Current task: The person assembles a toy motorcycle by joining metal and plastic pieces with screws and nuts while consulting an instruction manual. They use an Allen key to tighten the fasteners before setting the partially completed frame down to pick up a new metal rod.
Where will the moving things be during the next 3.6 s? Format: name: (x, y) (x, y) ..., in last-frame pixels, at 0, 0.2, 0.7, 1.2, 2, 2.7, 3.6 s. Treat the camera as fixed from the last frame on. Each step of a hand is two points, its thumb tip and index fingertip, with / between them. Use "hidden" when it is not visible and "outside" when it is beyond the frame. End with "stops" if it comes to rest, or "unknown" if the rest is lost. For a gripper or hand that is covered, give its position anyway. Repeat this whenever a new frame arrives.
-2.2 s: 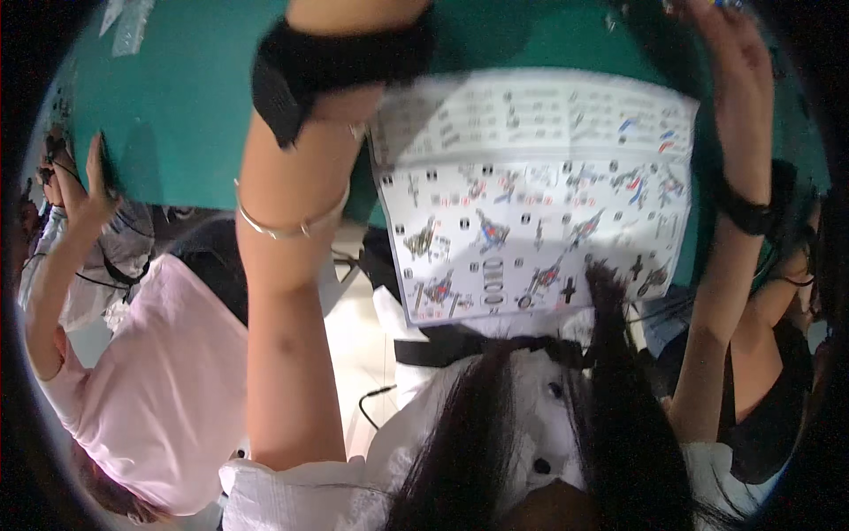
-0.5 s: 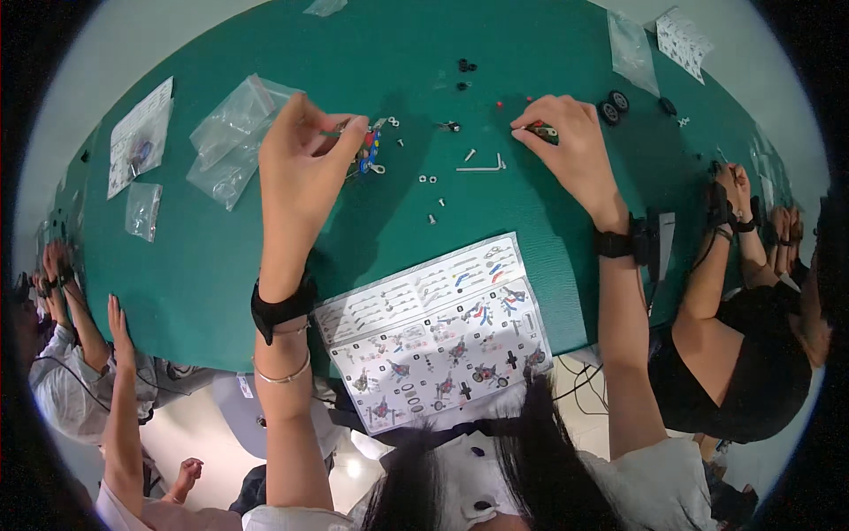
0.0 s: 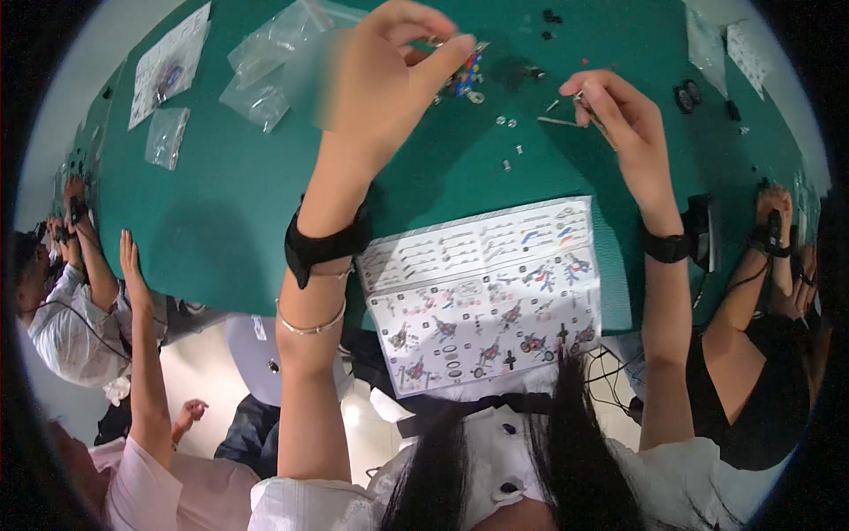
perforated metal strip: (597, 119) (591, 145) hidden hidden (545, 134) hidden hidden
left hand: (467, 43)/(455, 35) (483, 45)/(474, 46) (506, 65)/(499, 62) (518, 87)/(519, 78) (512, 87)/(515, 77) (516, 84)/(518, 72) (528, 60)/(523, 61)
right hand: (583, 90)/(565, 91) (570, 103)/(552, 93) (589, 91)/(551, 81) (550, 104)/(539, 103) (548, 96)/(533, 89) (587, 77)/(585, 72) (599, 83)/(596, 88)

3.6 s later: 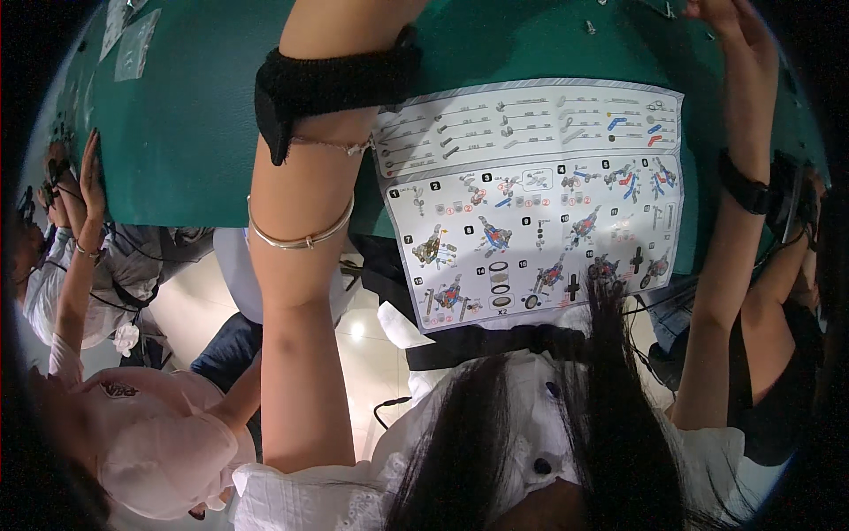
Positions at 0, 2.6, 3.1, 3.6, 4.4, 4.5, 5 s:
right hand: outside outside outside outside (627, 8)/(612, 0) (620, 8)/outside (580, 23)/(586, 6)

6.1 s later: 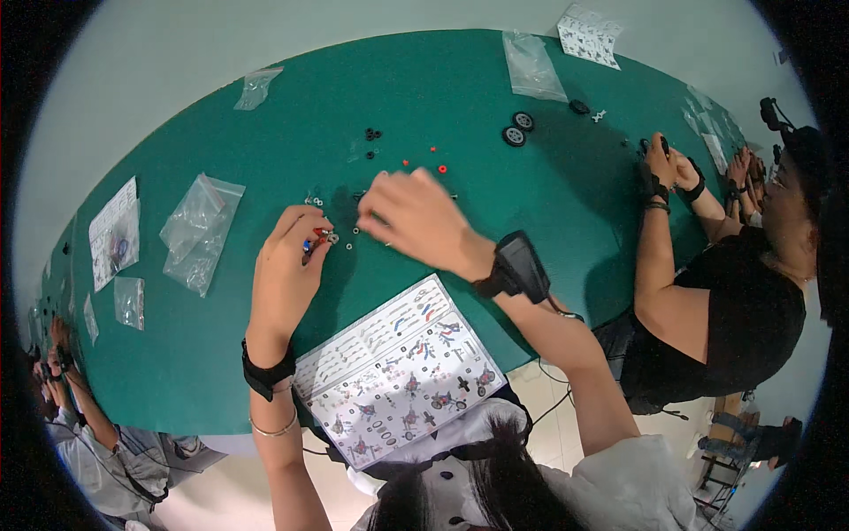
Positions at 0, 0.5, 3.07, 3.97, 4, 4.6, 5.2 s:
black toy wheel: (523, 121) (504, 126) hidden hidden hidden (502, 135) (502, 135)
black toy wheel: (513, 137) (512, 141) hidden hidden hidden (512, 159) (512, 159)
right hand: (371, 219)/(380, 208) (506, 135)/(510, 116) (443, 171)/(439, 155) (430, 178)/(427, 162) (424, 182)/(423, 166) (352, 319)/(355, 291) (347, 335)/(353, 316)

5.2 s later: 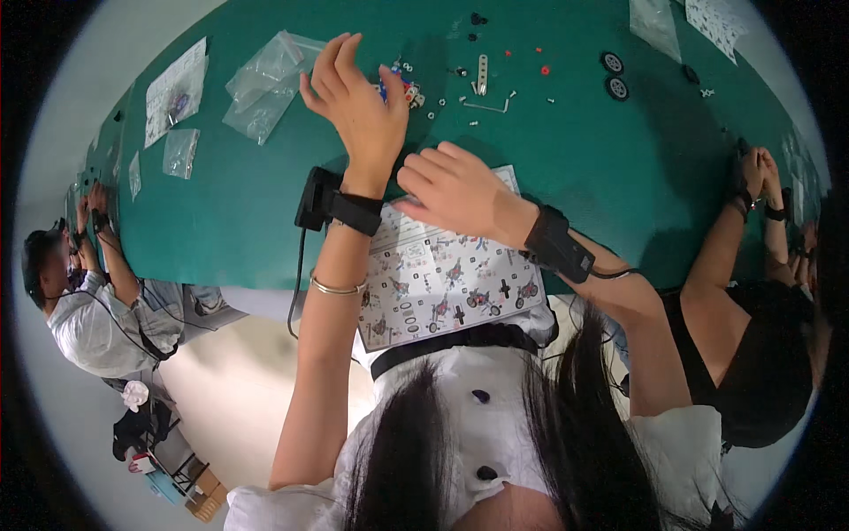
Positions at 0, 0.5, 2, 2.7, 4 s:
left hand: (386, 69)/(359, 36) (373, 64)/(335, 29) outside outside outside
right hand: (404, 206)/(416, 188) (410, 193)/(434, 174) outside outside outside

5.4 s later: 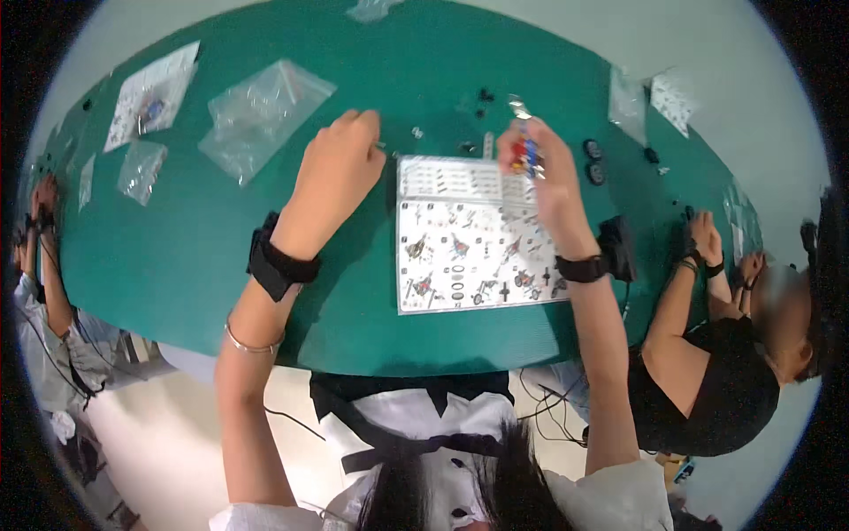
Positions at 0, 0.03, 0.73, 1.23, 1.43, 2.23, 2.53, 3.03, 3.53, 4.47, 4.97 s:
partly assembled toy motorcycle frame: (527, 151) (536, 162) (535, 201) (537, 213) (555, 215) hidden hidden hidden hidden hidden hidden
left hand: (366, 148)/(369, 138) (371, 147)/(375, 135) (389, 163)/(393, 136) (412, 169)/(408, 153) (383, 158)/(386, 143) (375, 166)/(377, 148) stops
right hand: (527, 120)/(512, 147) (539, 132)/(522, 157) (534, 173)/(523, 202) (539, 169)/(500, 197) (566, 180)/(538, 210) (506, 181)/(495, 211) (504, 182)/(497, 211) (488, 190)/(486, 215) (486, 188)/(489, 212) (479, 205)/(486, 224) (476, 208)/(485, 224)

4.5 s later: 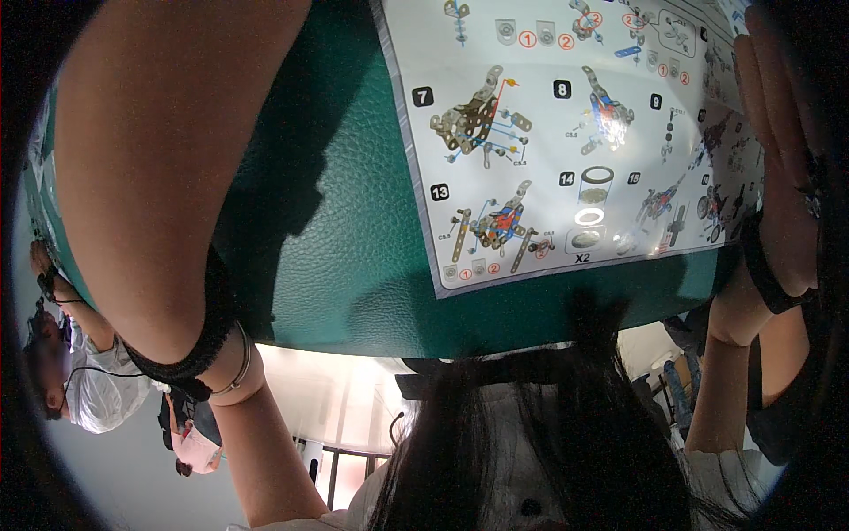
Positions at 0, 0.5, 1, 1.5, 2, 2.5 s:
right hand: outside/(628, 27) outside/(626, 26) (729, 37)/(708, 34) unknown

